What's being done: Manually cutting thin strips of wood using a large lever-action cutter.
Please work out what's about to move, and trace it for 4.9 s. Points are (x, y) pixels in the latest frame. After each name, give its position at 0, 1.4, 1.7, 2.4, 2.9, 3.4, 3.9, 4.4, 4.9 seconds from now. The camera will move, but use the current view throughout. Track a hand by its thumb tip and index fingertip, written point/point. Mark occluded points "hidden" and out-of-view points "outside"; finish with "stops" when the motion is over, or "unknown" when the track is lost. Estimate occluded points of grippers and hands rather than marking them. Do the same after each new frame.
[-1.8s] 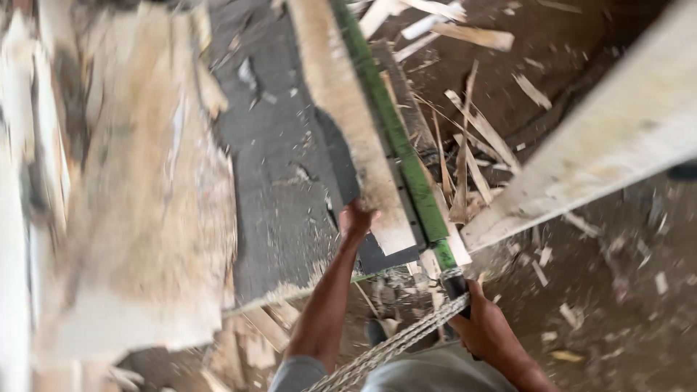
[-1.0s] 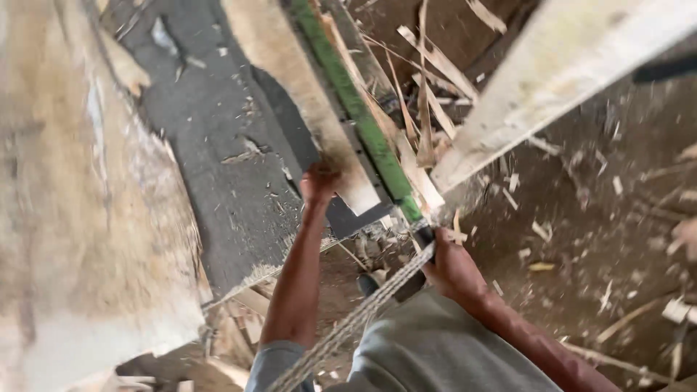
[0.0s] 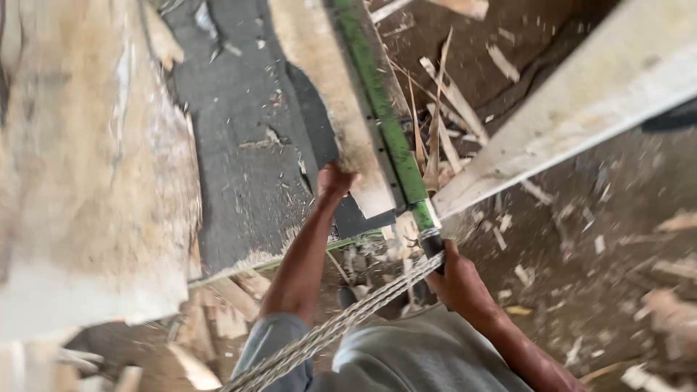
green cutter lever with black handle: (387, 120) (355, 108) (355, 108) (355, 108) (355, 108) (355, 108) (355, 108) (339, 67) (346, 62)
long veneer strip: (327, 76) (313, 91) (311, 107) (294, 76) (290, 50) (274, 49) (281, 73) (280, 86) (311, 85)
narrow veneer offcut: hidden hidden hidden (390, 81) (389, 98) hidden hidden hidden hidden
left hand: (358, 173)/(344, 170) (357, 177)/(329, 168) (355, 170)/(330, 157) (351, 160)/(326, 149) (362, 160)/(328, 145) (352, 161)/(321, 148) (322, 167)/(318, 153) (338, 198)/(327, 179) (362, 229)/(345, 211)
right hand: (430, 269)/(440, 247) (459, 195)/(451, 196) (419, 208)/(408, 203) (432, 225)/(439, 212) (426, 207)/(443, 214) (441, 219)/(445, 211) (448, 201)/(437, 207) (422, 240)/(429, 215) (434, 227)/(438, 199)

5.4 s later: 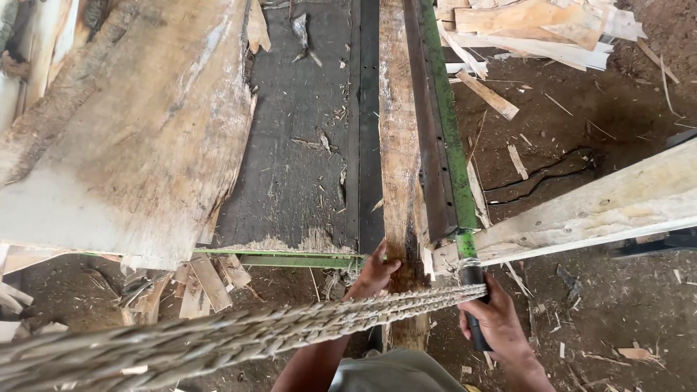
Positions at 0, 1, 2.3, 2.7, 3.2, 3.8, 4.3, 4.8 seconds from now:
green cutter lever with black handle: (451, 136) (444, 142) (451, 146) (461, 152) (468, 151) (455, 163) (460, 168) (447, 186)
long veneer strip: (401, 147) (401, 149) (408, 148) (410, 152) (415, 152) (413, 157) (411, 167) (405, 173)
left hand: (399, 262)/(382, 238) (399, 270)/(382, 246) (404, 267)/(389, 237) (408, 263)/(392, 232) (412, 240)/(395, 213) (401, 222)/(401, 194) (401, 226)/(398, 201) (396, 225)/(393, 190)
right hand: (460, 297)/(465, 278) (462, 299)/(466, 286) (445, 293)/(455, 287) (453, 293)/(464, 285) (460, 304)/(471, 289) (457, 292)/(465, 280) (465, 289)/(476, 280) (452, 284)/(459, 274)

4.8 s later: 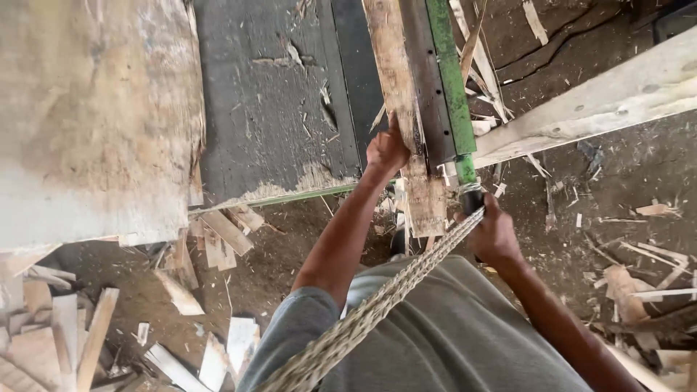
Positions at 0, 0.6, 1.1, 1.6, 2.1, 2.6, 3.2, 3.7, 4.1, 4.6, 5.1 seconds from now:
green cutter lever with black handle: (452, 93) (484, 98) (484, 98) (484, 98) (484, 98) (484, 98) (484, 98) (463, 96) (443, 103) (455, 88) (420, 91)
long veneer strip: (396, 76) (375, 100) (380, 110) (364, 102) (336, 66) (341, 67) (140, 100) (170, 143) (174, 168) (156, 161) (171, 178)
left hand: (396, 142)/(386, 101) (381, 178)/(380, 179) (395, 198)/(392, 200) (384, 196)/(382, 198) (363, 187)/(358, 189) (363, 112)/(371, 113) (268, 124)/(257, 108) (289, 134)/(285, 135) (280, 141)/(279, 141) (267, 154)/(266, 147) (274, 193)/(272, 189)
right hand: (467, 201)/(474, 189) (421, 217)/(420, 209) (423, 235)/(418, 222) (424, 237)/(421, 232) (430, 213)/(430, 211) (413, 248)/(415, 249) (480, 184)/(494, 160) (470, 260)/(481, 211) (467, 247)/(471, 221) (467, 248)/(471, 234) (391, 246)/(396, 207)

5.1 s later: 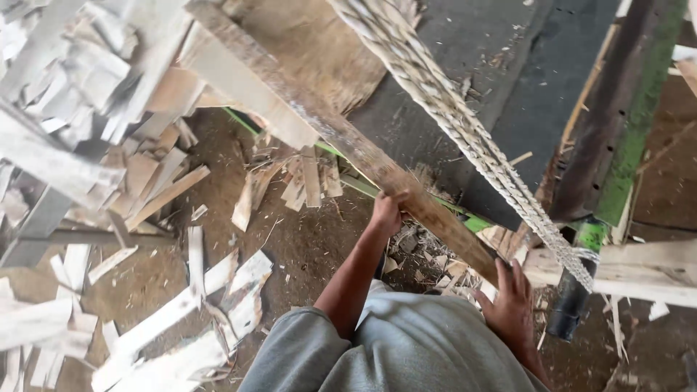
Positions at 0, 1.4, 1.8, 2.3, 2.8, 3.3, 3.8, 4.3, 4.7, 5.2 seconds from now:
long veneer strip: (343, 136) (405, 131) (455, 72) (438, 97) stops
bunch of brown veneer strips: hidden hidden hidden (533, 194) (533, 194) (533, 194) (512, 194) (511, 193) (508, 192) (500, 190)
left hand: (405, 190)/(402, 188) (407, 154)/(407, 149) (417, 190)/(406, 171) (487, 211)/(484, 192) (494, 207)/(493, 188) (490, 206)/(490, 188) stops
right hand: (477, 291)/(503, 261) (440, 293)/(443, 281) (441, 260)/(437, 260) (466, 301)/(475, 294) (478, 252)/(509, 254) (476, 243)/(483, 253) (470, 246)/(480, 256) (473, 249)/(470, 253) (472, 246)/(471, 255) (468, 253)/(488, 250)

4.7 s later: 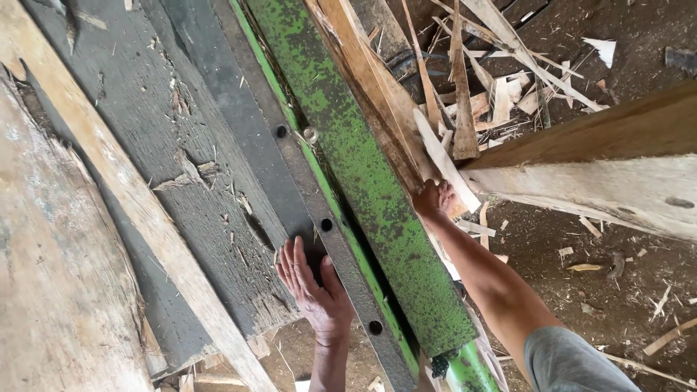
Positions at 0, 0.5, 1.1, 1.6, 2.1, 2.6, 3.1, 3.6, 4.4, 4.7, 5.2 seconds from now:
bunch of brown veneer strips: (376, 93) (369, 91) (368, 97) (370, 80) (442, 57) (221, 63) (133, 139) stops
handful of pale wood scraps: (444, 161) (444, 161) (444, 161) (444, 161) (444, 161) (444, 161) (444, 161) (444, 161) (436, 152) (445, 141) (539, 13)
left hand: (324, 255)/(296, 238) (322, 252)/(294, 235) (311, 259)/(285, 236) (303, 258)/(267, 243) (337, 283)/(277, 205) outside (233, 304)/(199, 283) (334, 239)/(321, 211) (332, 239)/(314, 209) (357, 241)/(317, 208) (357, 232)/(320, 200)
right hand: (410, 187)/(420, 193) (416, 194)/(431, 164) (402, 193)/(420, 178) (414, 184)/(415, 157) (500, 211)/(508, 156) outside/(164, 263) (512, 226)/(494, 213) (455, 196)/(484, 191) (446, 202)/(468, 190) (432, 198)/(437, 197) (432, 143)/(449, 130)

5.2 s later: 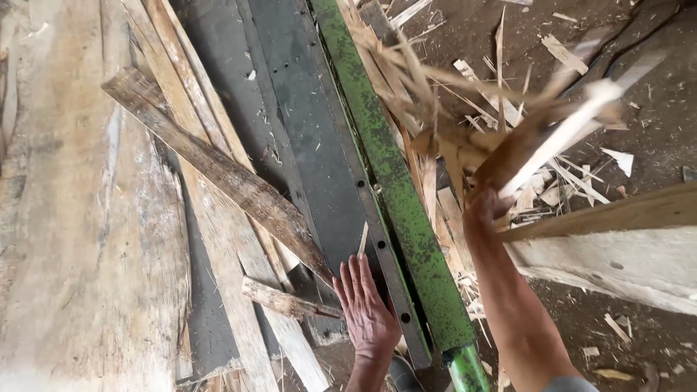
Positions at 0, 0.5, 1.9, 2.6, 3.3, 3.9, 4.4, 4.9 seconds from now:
handful of pale wood scraps: (539, 142) (487, 184) (446, 159) (415, 127) (428, 117) (429, 112) (438, 118) (455, 140)
left hand: (383, 288)/(358, 253) (390, 286)/(357, 260) (354, 278)/(344, 246) (351, 249)/(323, 228) (355, 279)/(310, 252) (346, 269)/(337, 243) (362, 280)/(344, 262) (369, 273)/(350, 249)
right hand: (447, 228)/(463, 220) (461, 222)/(482, 208) (414, 215)/(415, 202) (394, 187)/(385, 174) (388, 163)/(391, 148) (393, 155)/(395, 151) (394, 152)/(398, 153) (401, 153)/(408, 159)

